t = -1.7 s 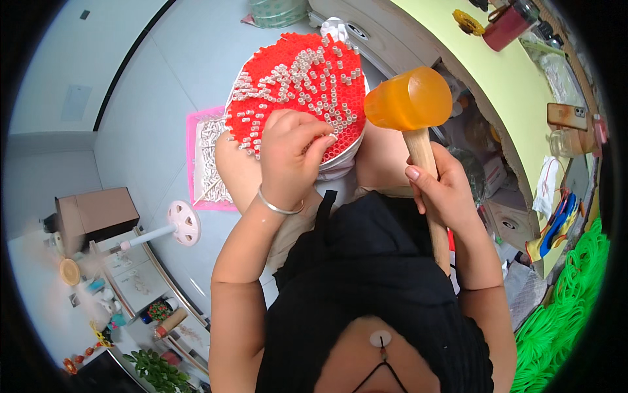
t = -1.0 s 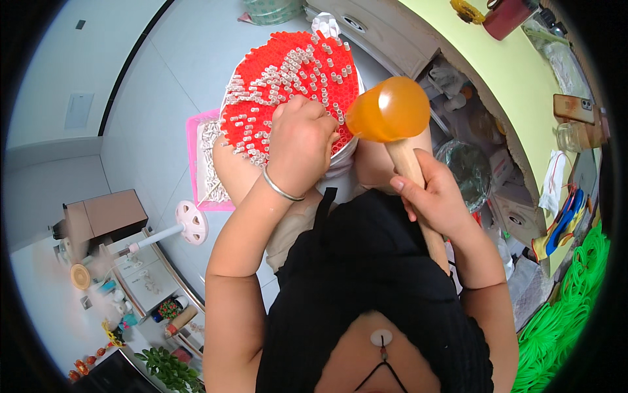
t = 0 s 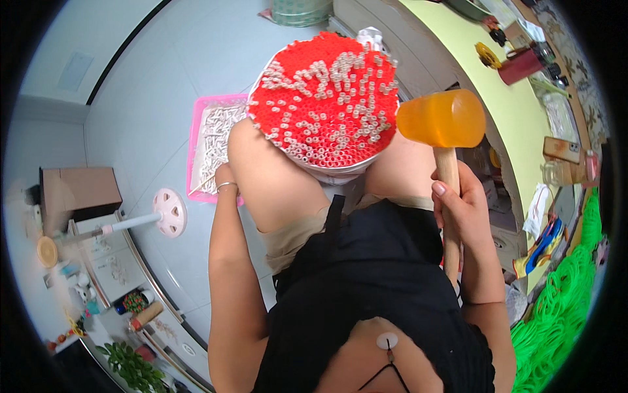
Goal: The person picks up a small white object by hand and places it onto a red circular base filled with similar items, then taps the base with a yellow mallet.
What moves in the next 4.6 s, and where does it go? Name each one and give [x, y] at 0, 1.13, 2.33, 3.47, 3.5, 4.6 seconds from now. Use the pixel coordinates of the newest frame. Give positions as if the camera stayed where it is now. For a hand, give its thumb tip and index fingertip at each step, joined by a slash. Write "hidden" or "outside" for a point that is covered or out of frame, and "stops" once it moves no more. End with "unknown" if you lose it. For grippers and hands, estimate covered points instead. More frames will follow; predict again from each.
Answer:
yellow mallet with wooden handle: [444, 150] [442, 154] [445, 155] [439, 151] [449, 154] [456, 158]
left hand: [237, 164]/[232, 169] [278, 111]/[277, 105] [383, 147]/[380, 144] [241, 169]/[236, 170] [239, 168]/[235, 170] [389, 140]/[411, 122]
right hand: [433, 183]/[434, 177] [432, 185]/[431, 182] [437, 183]/[433, 179] [431, 186]/[438, 188] [436, 184]/[442, 187] [447, 183]/[446, 185]

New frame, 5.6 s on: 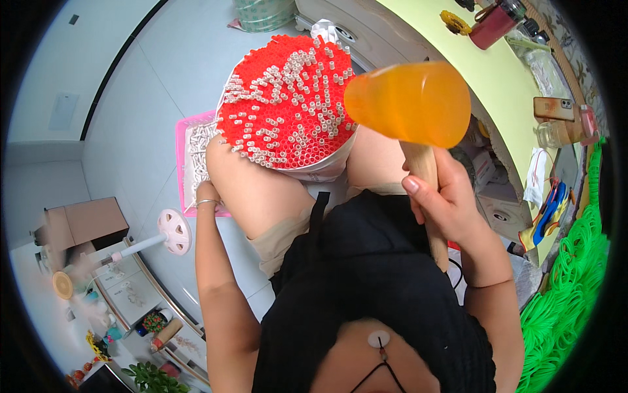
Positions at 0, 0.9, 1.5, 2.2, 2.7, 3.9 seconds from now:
yellow mallet with wooden handle: [416, 145] [390, 134] [423, 137] [421, 142] [402, 141] [415, 133]
small white tube: hidden [201, 149] [351, 125] [352, 130] [353, 127] hidden
left hand: [222, 185]/[218, 189] [198, 152]/[196, 148] [344, 128]/[343, 124] [346, 136]/[348, 132] [346, 135]/[347, 130] [337, 132]/[342, 130]
right hand: [398, 178]/[411, 176] [389, 168]/[404, 172] [415, 165]/[415, 167] [408, 170]/[407, 158] [395, 174]/[398, 170] [409, 164]/[412, 165]

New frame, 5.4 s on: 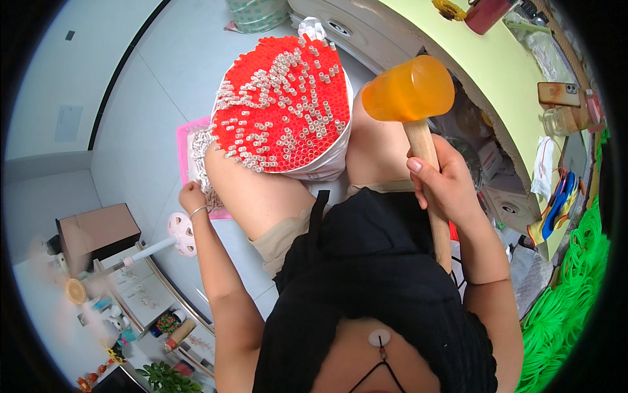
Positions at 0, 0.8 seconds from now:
small white tube: [199, 183] [337, 123]
left hand: [198, 182]/[197, 185] [333, 130]/[333, 122]

